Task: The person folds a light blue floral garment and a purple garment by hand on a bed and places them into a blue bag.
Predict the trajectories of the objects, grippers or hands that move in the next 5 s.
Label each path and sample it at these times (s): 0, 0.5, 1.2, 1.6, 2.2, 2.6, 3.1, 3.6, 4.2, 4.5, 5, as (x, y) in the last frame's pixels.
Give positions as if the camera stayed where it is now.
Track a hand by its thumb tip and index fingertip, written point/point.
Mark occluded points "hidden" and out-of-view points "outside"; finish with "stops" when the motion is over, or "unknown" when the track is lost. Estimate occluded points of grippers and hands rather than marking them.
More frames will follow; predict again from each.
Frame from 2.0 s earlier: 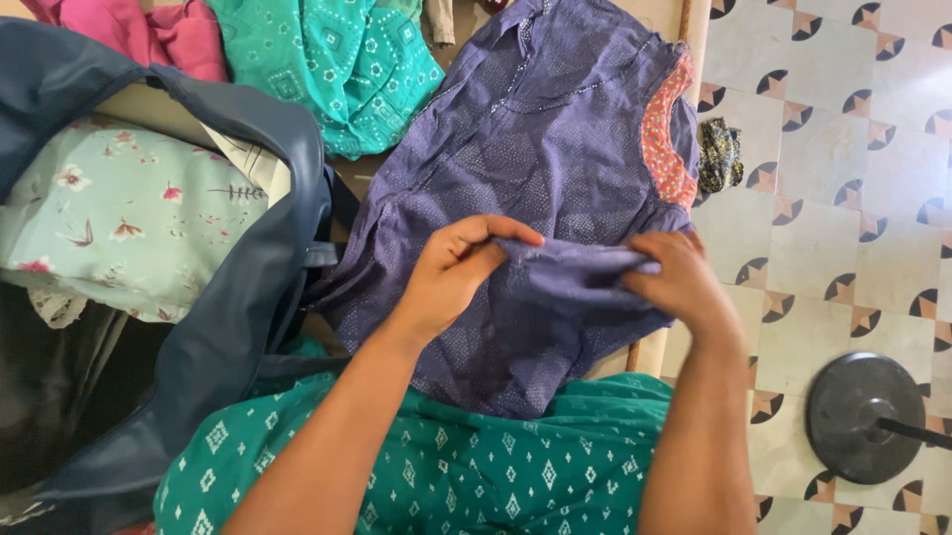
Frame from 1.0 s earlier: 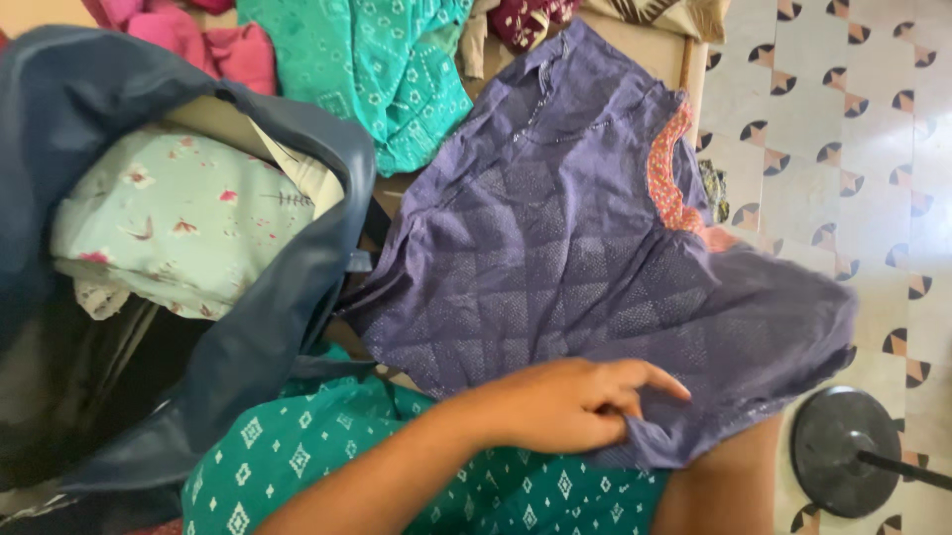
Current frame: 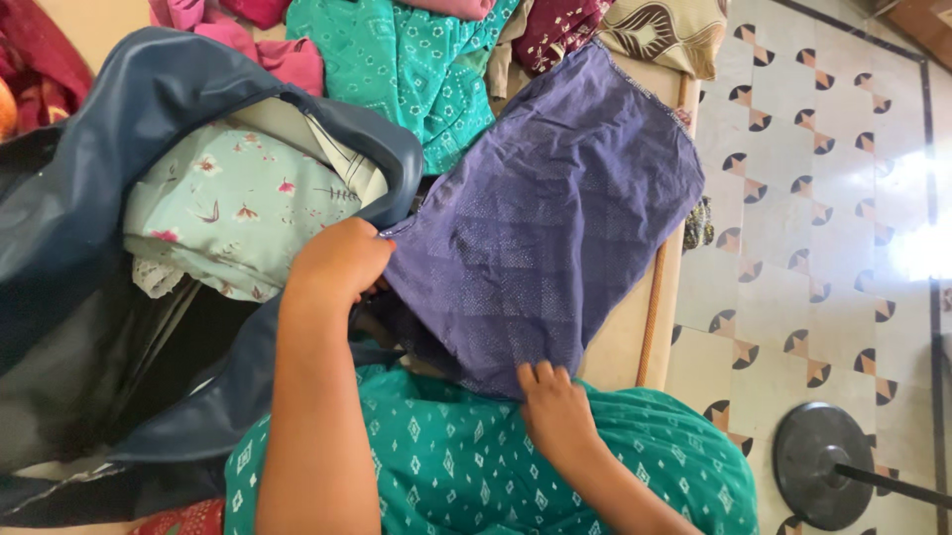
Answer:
purple patterned garment: (543, 220) (562, 222) (558, 223) (570, 221) (573, 216) (578, 214) (611, 223) (588, 318) (636, 160) (591, 179) (606, 184)
left hand: (393, 246)/(379, 266) (488, 298)/(470, 310) (413, 267)/(399, 248) (431, 269)/(423, 251) (435, 303)/(422, 293) (468, 261)/(449, 275) (491, 347)/(502, 329) (373, 512)/(387, 487) (396, 200)/(408, 174) (499, 261)/(517, 248) (535, 271)/(548, 219)
right hand: (526, 414)/(518, 377) (479, 320)/(496, 265) (495, 285)/(480, 281) (479, 297)/(491, 271) (501, 283)/(517, 248) (461, 341)/(492, 266) (530, 316)/(506, 288) (613, 304)/(583, 296) (771, 234)/(813, 231) (618, 280)/(638, 215) (572, 261)/(564, 242)

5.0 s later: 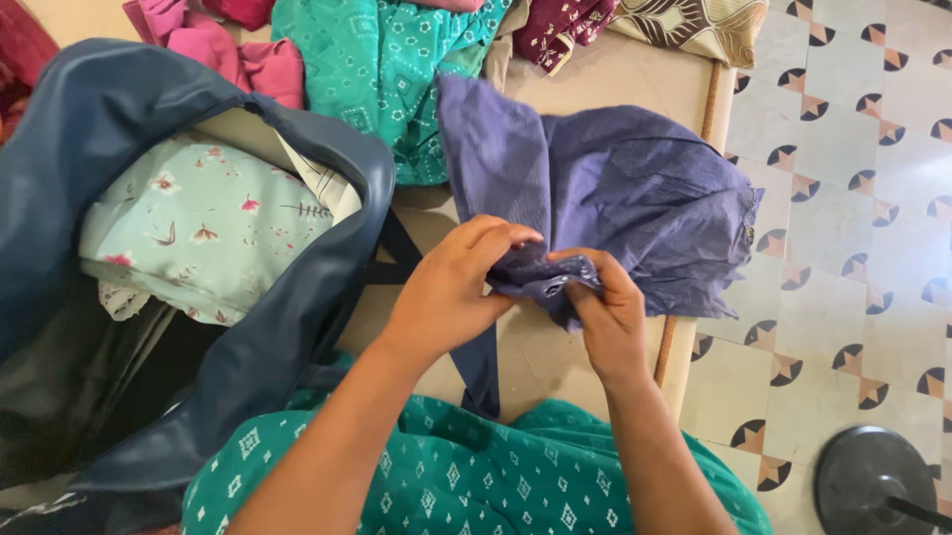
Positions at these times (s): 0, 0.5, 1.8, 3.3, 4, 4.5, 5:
purple patterned garment: (602, 201) (595, 214) (590, 216) (805, 347) (663, 336) (595, 331) (578, 295)
left hand: (522, 297)/(534, 242) (530, 280)/(527, 249) (544, 314)/(545, 276) (534, 336)/(560, 296) unknown
right hand: (569, 282)/(560, 262) (584, 274)/(563, 261) (539, 321)/(542, 289) outside unknown

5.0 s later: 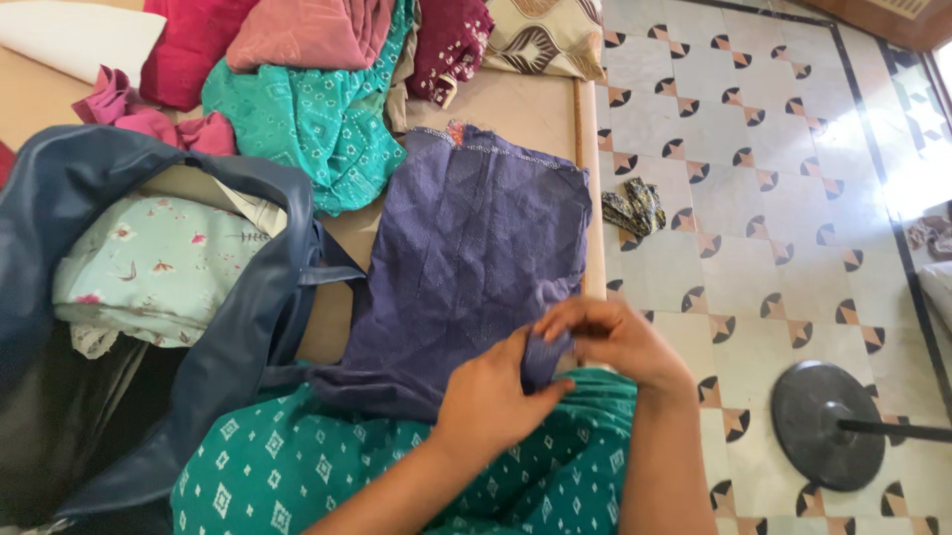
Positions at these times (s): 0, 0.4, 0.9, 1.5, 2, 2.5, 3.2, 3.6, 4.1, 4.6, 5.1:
purple patterned garment: (469, 267) (474, 281) (494, 334) (491, 152) (502, 262) (498, 281) (472, 261) (483, 268) (493, 271) (499, 268) (469, 268)
left hand: (560, 386)/(529, 333) (551, 461)/(553, 414) outside/(580, 533) (321, 128)/(299, 116) (349, 308)/(357, 306) (348, 268)/(352, 270) (333, 211)/(327, 201) (361, 240)/(350, 240) (380, 256)/(338, 241) (345, 251)/(318, 225) (471, 295)/(458, 248)
right hand: (572, 353)/(554, 336) (591, 267)/(587, 287) (560, 263)/(547, 268) (730, 126)/(726, 111) (656, 323)/(660, 309) (697, 341)/(710, 329) (555, 312)/(585, 267) (624, 297)/(629, 325) (643, 303)/(642, 303) (663, 281)/(655, 274) (578, 258)/(627, 239)

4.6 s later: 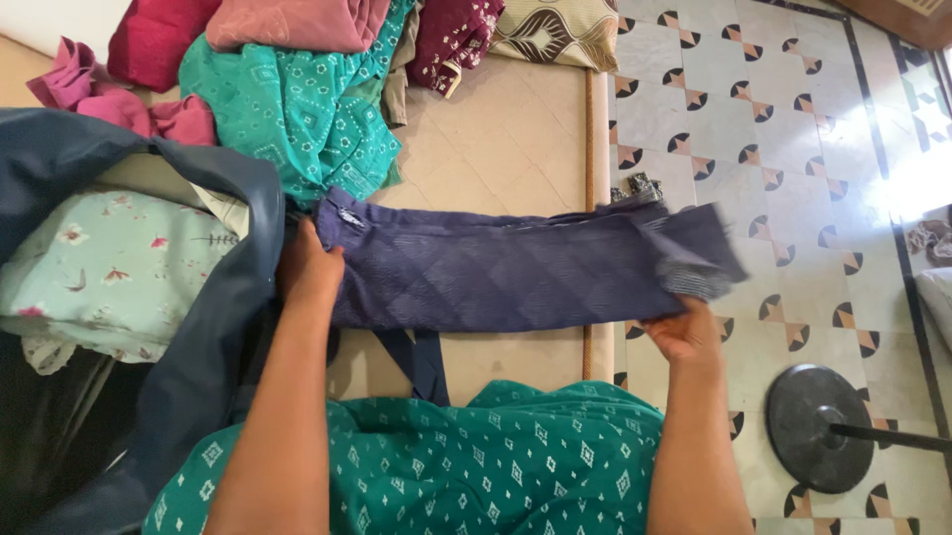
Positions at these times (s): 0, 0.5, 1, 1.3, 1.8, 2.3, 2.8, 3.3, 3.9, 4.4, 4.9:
purple patterned garment: (506, 270) (474, 270) (474, 277) stops
left hand: (342, 248)/(313, 219) (477, 299)/(465, 249) (395, 266)/(360, 227) (443, 283)/(426, 242) (443, 288)/(439, 251) stops
right hand: (678, 288)/(668, 279) (590, 262)/(643, 244) (529, 262)/(562, 237) (459, 287)/(480, 248) (450, 297)/(457, 258) unknown

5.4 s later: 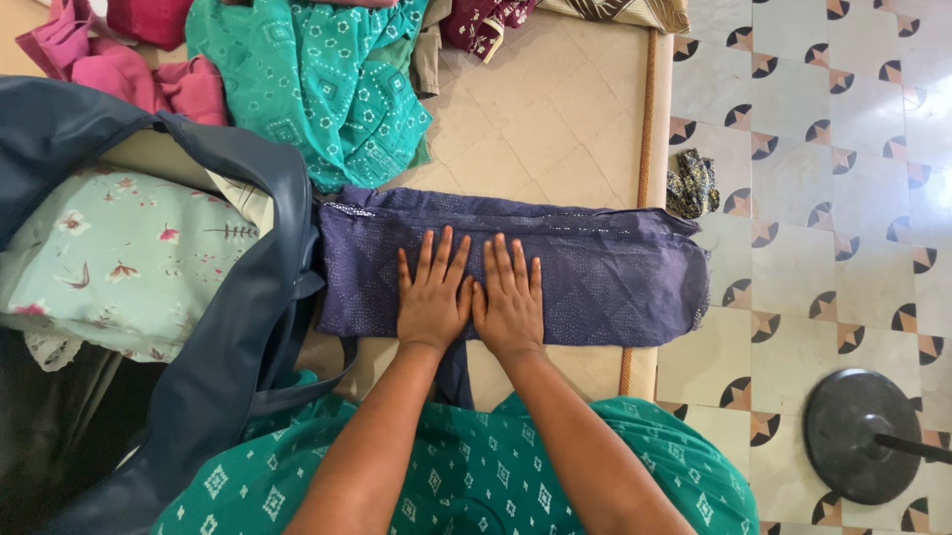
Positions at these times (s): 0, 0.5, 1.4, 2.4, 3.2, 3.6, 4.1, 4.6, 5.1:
purple patterned garment: (512, 269) (512, 272) (511, 272) (503, 275) (502, 270) (483, 269) (494, 271) (476, 266) (470, 263)
right hand: (476, 286)/(493, 245) (477, 287)/(494, 246) (477, 286)/(491, 244) (719, 280)/(706, 285) (740, 249)/(760, 237) (656, 242)/(656, 233) (702, 291)/(674, 296) (552, 297)/(547, 251) (566, 290)/(561, 280)

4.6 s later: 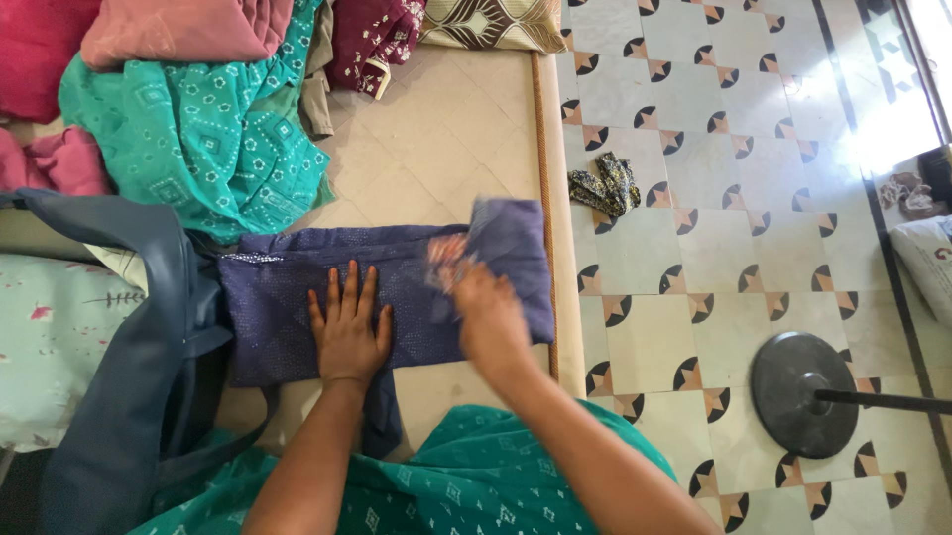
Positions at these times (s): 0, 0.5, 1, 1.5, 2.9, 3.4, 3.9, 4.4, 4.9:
purple patterned garment: (394, 297) (389, 294) (388, 296) (385, 301) (383, 296) (380, 295) (382, 291) (384, 285) (383, 274)
left hand: (388, 309)/(371, 270) (386, 307)/(369, 267) (389, 306)/(368, 267) (391, 286)/(376, 259) (528, 283)/(509, 234) (458, 260)/(444, 228) (428, 350)/(403, 297) (440, 362)/(404, 292) (419, 346)/(405, 306)
right hand: (475, 316)/(463, 271) (485, 307)/(480, 299) (465, 291)/(455, 257) (401, 388)/(402, 372) (482, 264)/(493, 220) (498, 255)/(515, 218) (422, 361)/(463, 274) (425, 336)/(461, 267) (462, 294)/(475, 255)

